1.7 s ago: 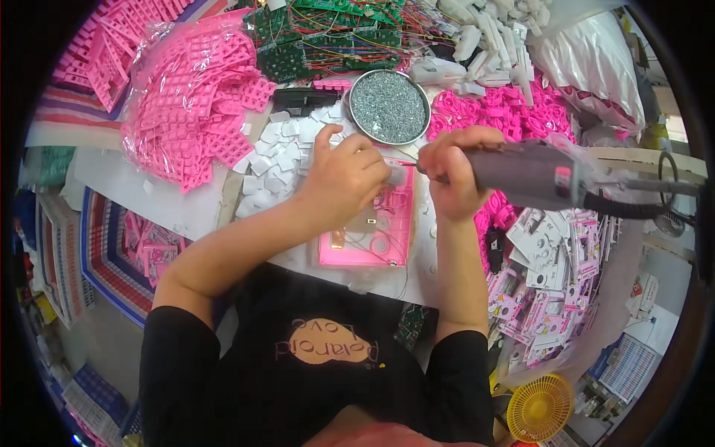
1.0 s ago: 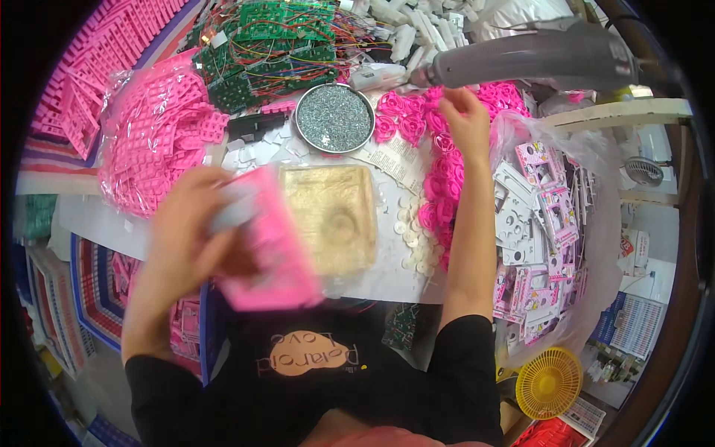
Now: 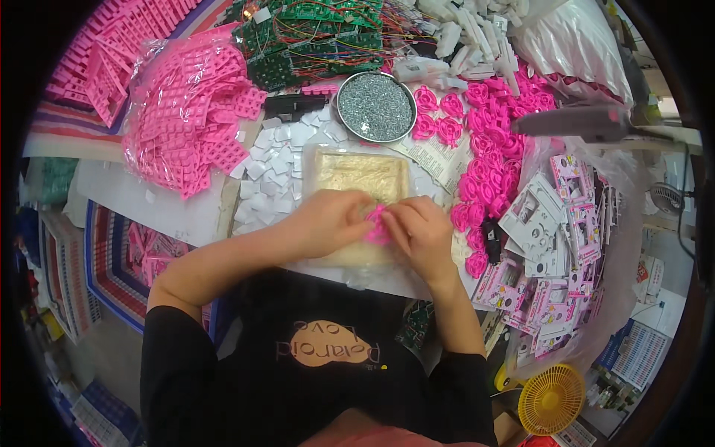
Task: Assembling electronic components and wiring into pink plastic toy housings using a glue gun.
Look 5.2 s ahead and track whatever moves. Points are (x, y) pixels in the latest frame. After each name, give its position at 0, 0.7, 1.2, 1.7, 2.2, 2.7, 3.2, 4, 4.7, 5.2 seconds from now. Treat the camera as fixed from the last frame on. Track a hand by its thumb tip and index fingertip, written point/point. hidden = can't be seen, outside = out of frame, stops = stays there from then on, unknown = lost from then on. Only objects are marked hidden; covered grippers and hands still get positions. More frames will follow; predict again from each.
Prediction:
round magenta plastic knob: (378, 226) (377, 220) (363, 214) hidden hidden hidden hidden hidden hidden hidden
pink toy housing panel: hidden hidden hidden (339, 180) (377, 196) (350, 276) (328, 208) (355, 196) (348, 201) (343, 204)
printed Hello Kitty face card: hidden hidden hidden (548, 212) (383, 212) (375, 258) (340, 189) (330, 207) (318, 213) (325, 220)
left hand: (366, 230)/(370, 208) (229, 67)/(227, 50) (90, 92)/(82, 99) (292, 193)/(287, 113) (329, 207)/(348, 184) (342, 222)/(357, 228) (291, 193)/(290, 160) (326, 240)/(300, 157) (323, 248)/(289, 167) (331, 251)/(298, 169)
right hand: (385, 218)/(390, 210) (385, 207)/(391, 201) (383, 207)/(388, 196) (512, 199)/(534, 193) (433, 238)/(438, 195) (385, 232)/(357, 200) (353, 239)/(360, 188) (351, 242)/(367, 183) (341, 262)/(360, 191) (346, 258)/(355, 183)

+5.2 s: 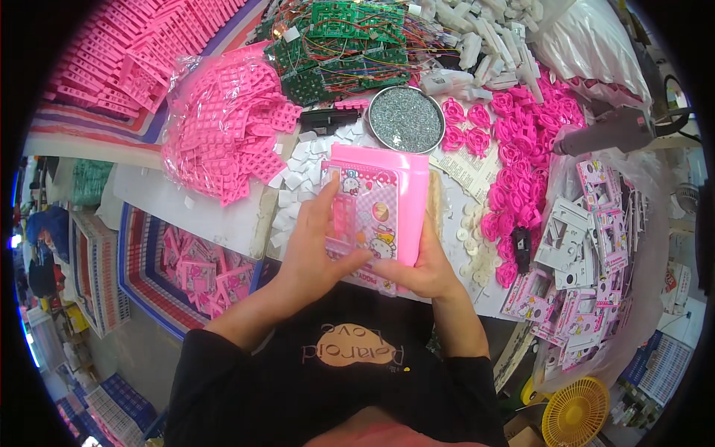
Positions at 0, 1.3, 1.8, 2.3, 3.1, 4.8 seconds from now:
pink toy housing panel: (378, 212) (381, 208) (394, 221) (398, 217) (396, 211) (388, 209)
printed Hello Kitty face card: (360, 227) (373, 216) hidden hidden hidden hidden
left hand: (365, 257)/(335, 179) (313, 175)/(327, 182) (343, 252)/(364, 235) (362, 272)/(382, 242) (386, 270)/(393, 246) (416, 128)/(407, 123)
right hand: (379, 263)/(388, 192) (399, 264)/(396, 234) (441, 230)/(428, 195) (433, 224)/(434, 191) (434, 251)/(432, 235) (544, 142)/(555, 125)

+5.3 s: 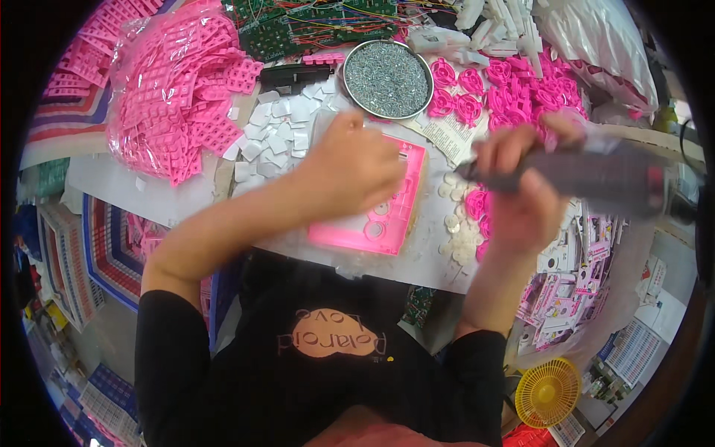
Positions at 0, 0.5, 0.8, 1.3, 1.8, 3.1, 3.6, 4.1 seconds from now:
grey electric screwdriver: (581, 179) (523, 287) (496, 248) (483, 200) (589, 171) (573, 37) stops
left hand: (390, 177)/(382, 174) (380, 232)/(382, 222) (368, 228)/(375, 211) (368, 229)/(373, 217) (254, 79)/(245, 70) (303, 229)/(317, 221) (308, 195)/(317, 185) (312, 178)/(319, 161)
right hand: (534, 181)/(536, 114) (461, 285)/(476, 246) (422, 229)/(441, 206) (422, 214)/(425, 179) (542, 145)/(565, 125) (363, 200)/(360, 178) (364, 188)/(364, 169) (331, 246)/(342, 178)

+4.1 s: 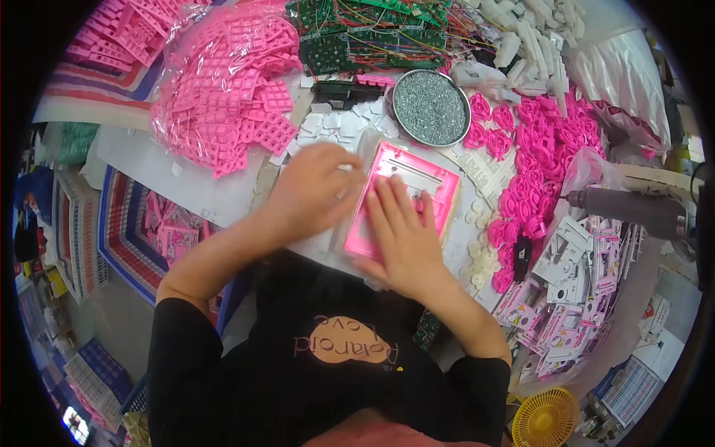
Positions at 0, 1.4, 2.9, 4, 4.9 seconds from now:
green and brown circuit board with wires: hidden outside (364, 194) (380, 252) (371, 258)
left hand: (351, 191)/(360, 176) outside (355, 209)/(370, 195) (368, 261)/(386, 246) (361, 269)/(382, 259)
right hand: (359, 257)/(377, 195) (403, 207)/(402, 185) (422, 198)/(412, 189) (463, 294)/(476, 265) (435, 280)/(444, 268)

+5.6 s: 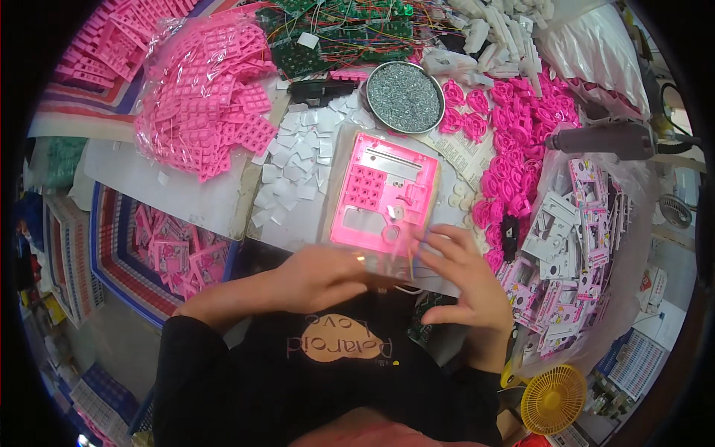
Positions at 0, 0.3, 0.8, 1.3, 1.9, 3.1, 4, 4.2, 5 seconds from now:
grey electric screwdriver: (606, 139) (606, 139) (606, 139) (606, 139) (606, 139) (530, 269) (497, 185) (482, 189) (513, 216)
green and brown circuit board with wires: (363, 268) (367, 266) (371, 190) (373, 183) (370, 187) (373, 189) (375, 188) (374, 188) hidden
left hand: (361, 293)/(381, 282) (359, 288)/(374, 274) (319, 267)/(328, 230) (356, 249)/(359, 208) (399, 104)/(396, 99) (374, 238)/(379, 230) (365, 221)/(360, 215) (366, 222)/(362, 216) (391, 200)/(393, 190)
right hand: (415, 318)/(410, 254) (392, 258)/(376, 229) (378, 177)/(370, 163) (375, 223)/(381, 186) (373, 226)/(372, 193) (485, 293)/(490, 246) (424, 170)/(434, 158) (404, 176)/(420, 169) (467, 228)/(463, 186)

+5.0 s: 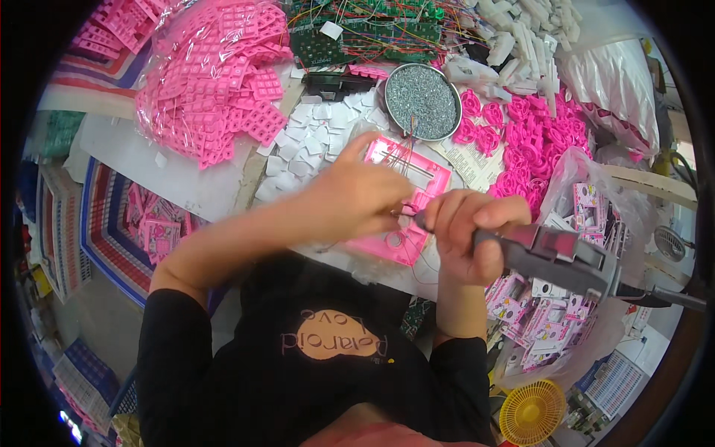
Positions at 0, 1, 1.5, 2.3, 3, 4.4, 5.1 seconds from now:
grey electric screwdriver: (531, 251) (483, 234) (507, 254) (508, 260) (474, 177) (588, 185) (588, 185)
left hand: (397, 207)/(400, 197) (363, 207)/(362, 201) (362, 218)/(362, 214) (363, 221)/(357, 213) (323, 192)/(318, 185) (362, 215)/(361, 211) (361, 219)/(360, 214)
right hand: (481, 254)/(482, 210) (390, 242)/(404, 216) (422, 266)/(426, 224) (445, 282)/(436, 226) (378, 168)/(391, 157) (384, 206)/(382, 192) (377, 212)/(379, 206)

